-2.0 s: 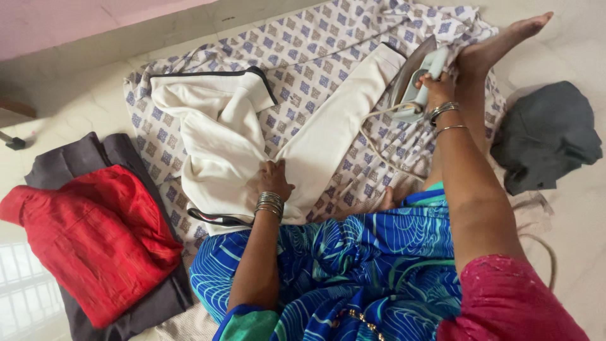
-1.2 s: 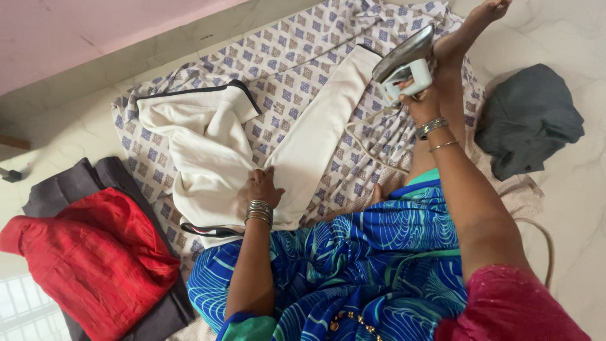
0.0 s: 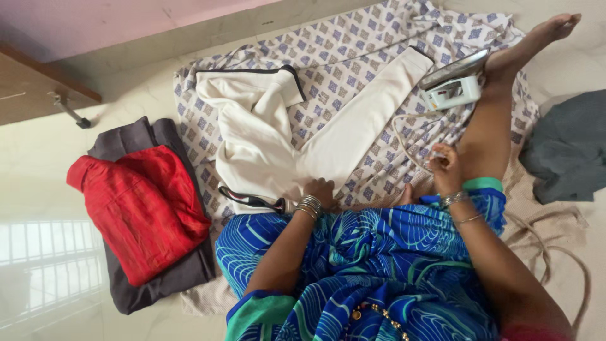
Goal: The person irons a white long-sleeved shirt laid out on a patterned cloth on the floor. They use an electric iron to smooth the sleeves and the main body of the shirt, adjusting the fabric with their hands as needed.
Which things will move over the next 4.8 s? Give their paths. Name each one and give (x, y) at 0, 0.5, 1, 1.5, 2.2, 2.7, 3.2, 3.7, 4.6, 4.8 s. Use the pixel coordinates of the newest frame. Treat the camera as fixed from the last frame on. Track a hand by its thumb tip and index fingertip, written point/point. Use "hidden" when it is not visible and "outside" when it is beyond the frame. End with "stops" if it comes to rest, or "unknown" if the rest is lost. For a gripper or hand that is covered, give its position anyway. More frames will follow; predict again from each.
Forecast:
white long-sleeved shirt: (267, 148) (270, 150) (305, 152) (322, 158) (323, 154) (312, 145) (316, 164) (285, 173) (344, 140) (342, 164)
left hand: (337, 202)/(329, 189) (327, 203)/(321, 196) (391, 187)/(391, 184) (308, 195)/(314, 172) (284, 191)/(283, 184) (194, 199)/(190, 191) (318, 250)/(314, 204) (322, 228)/(312, 215) (125, 273)/(119, 272) (76, 298)/(77, 283)
right hand: (430, 157)/(435, 147) (442, 190)/(440, 179) (395, 196)/(380, 190) (434, 176)/(408, 166) (415, 171)/(406, 168) (427, 147)/(417, 139) (375, 163)/(366, 154) (347, 248)/(343, 235) (546, 143)/(551, 119) (539, 107)/(542, 86)

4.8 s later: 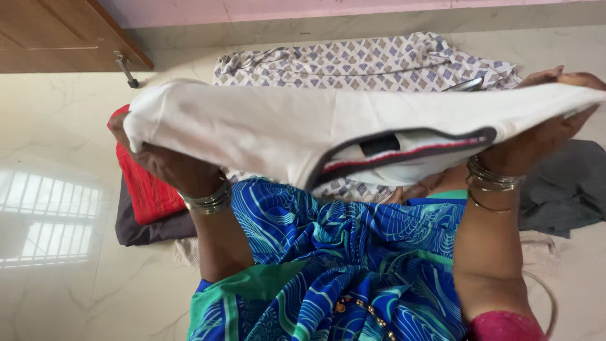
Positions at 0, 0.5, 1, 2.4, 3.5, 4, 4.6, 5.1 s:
white long-sleeved shirt: (346, 128) (320, 81) (336, 82) (332, 20) (310, 13) (316, 91) (322, 118) (321, 124)
left hand: (151, 116)/(152, 111) (158, 5)/(160, 5) (188, 108)/(188, 109) (160, 38)/(151, 33) unknown
right hand: (498, 89)/(503, 76) (458, 1)/(453, 7) (494, 77)/(483, 71) (503, 16)/outside outside (434, 126)/(424, 115) (407, 186)/(397, 183) (468, 199)/(472, 188)

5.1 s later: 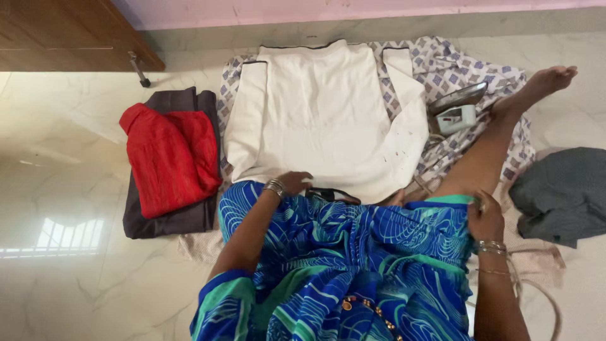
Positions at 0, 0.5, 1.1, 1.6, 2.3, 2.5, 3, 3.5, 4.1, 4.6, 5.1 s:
left hand: (310, 185)/(310, 179) (333, 207)/(331, 189) (333, 204)/(326, 200) (348, 218)/(351, 214) (172, 244)/(166, 233) (221, 283)/(203, 271) (231, 289)/(216, 271) (227, 286)/(215, 265) (210, 240)/(207, 228) (356, 266)/(366, 256) (338, 278)/(342, 275)
right hand: (469, 203)/(475, 192) (486, 235)/(484, 234) (596, 244)/(577, 258) (551, 195)/(558, 196) (439, 246)/(434, 232) (437, 249)/(432, 240) (420, 231)/(422, 232) (412, 224)/(413, 227) (413, 219)/(415, 222) (422, 223)/(422, 222) (410, 180)/(410, 179)

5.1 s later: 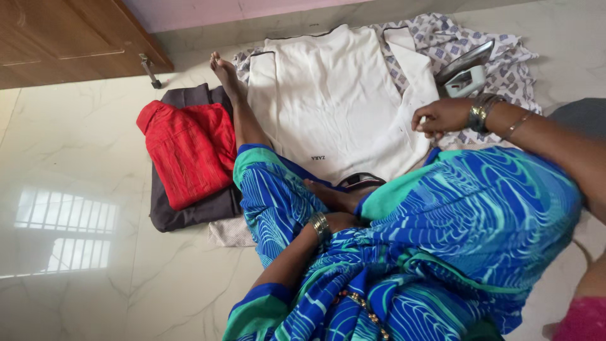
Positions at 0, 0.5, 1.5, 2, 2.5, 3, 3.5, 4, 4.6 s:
electric iron: (464, 71) (464, 71) (464, 71) (463, 75) (490, 68) outside (439, 66) (379, 65) (378, 78)
left hand: (362, 235)/(365, 234) (353, 186)/(351, 180) (345, 182)/(341, 180) (348, 185)/(341, 182) (349, 184)/(342, 182) (350, 186)/(344, 183) (366, 161)/(362, 146) (400, 163)/(404, 147) (378, 181)/(384, 175)
right hand: (420, 130)/(419, 131) (448, 149)/(443, 141) (403, 161)/(402, 155) (454, 95)/(462, 90) (488, 87)/(496, 80) outside (447, 85)/(449, 74) (393, 86)/(392, 75) (387, 92)/(390, 85)

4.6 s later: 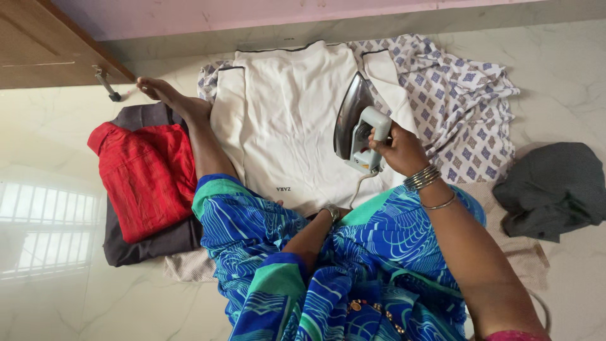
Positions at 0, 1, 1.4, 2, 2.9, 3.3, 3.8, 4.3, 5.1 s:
electric iron: (361, 127) (341, 142) (346, 122) (348, 108) (334, 130) (320, 105) (325, 82) (346, 84) (312, 137)
left hand: (360, 217)/(367, 211) (315, 176)/(300, 159) (317, 175)/(301, 159) (314, 176)/(300, 160) (339, 207)/(342, 188) (342, 208)/(345, 190) (342, 205)/(345, 188) (343, 206)/(345, 189) (337, 211)/(343, 190)
right hand: (371, 143)/(375, 132) (339, 157)/(346, 132) (346, 134)/(353, 110) (353, 119)/(352, 91) (337, 137)/(330, 116) (325, 114)/(313, 94) (331, 89)/(322, 67) (346, 88)/(347, 64) (320, 147)/(304, 131)

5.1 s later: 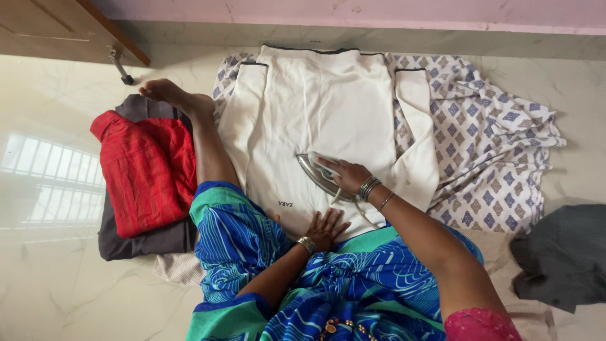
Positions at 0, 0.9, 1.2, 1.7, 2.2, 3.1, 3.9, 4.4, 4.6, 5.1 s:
electric iron: (324, 174) (339, 183) (309, 165) (284, 137) (299, 112) (386, 140) (298, 197) (287, 188) (285, 193) (264, 165)
left hand: (339, 243)/(350, 222) (344, 248)/(349, 222) (343, 250)/(350, 223) (346, 248)/(352, 222) (345, 248)/(350, 223) (344, 252)/(351, 225) (319, 235)/(304, 207) (328, 253)/(332, 246) (332, 252)/(337, 238) (318, 239)/(307, 230)
right hand: (332, 179)/(317, 158) (352, 188)/(342, 162) (319, 169)/(308, 146) (290, 140)/(281, 117) (304, 114)/(297, 91) (389, 139)/(395, 111) (311, 199)/(309, 168) (296, 194)/(289, 166) (294, 197)/(283, 172) (276, 169)/(261, 146)

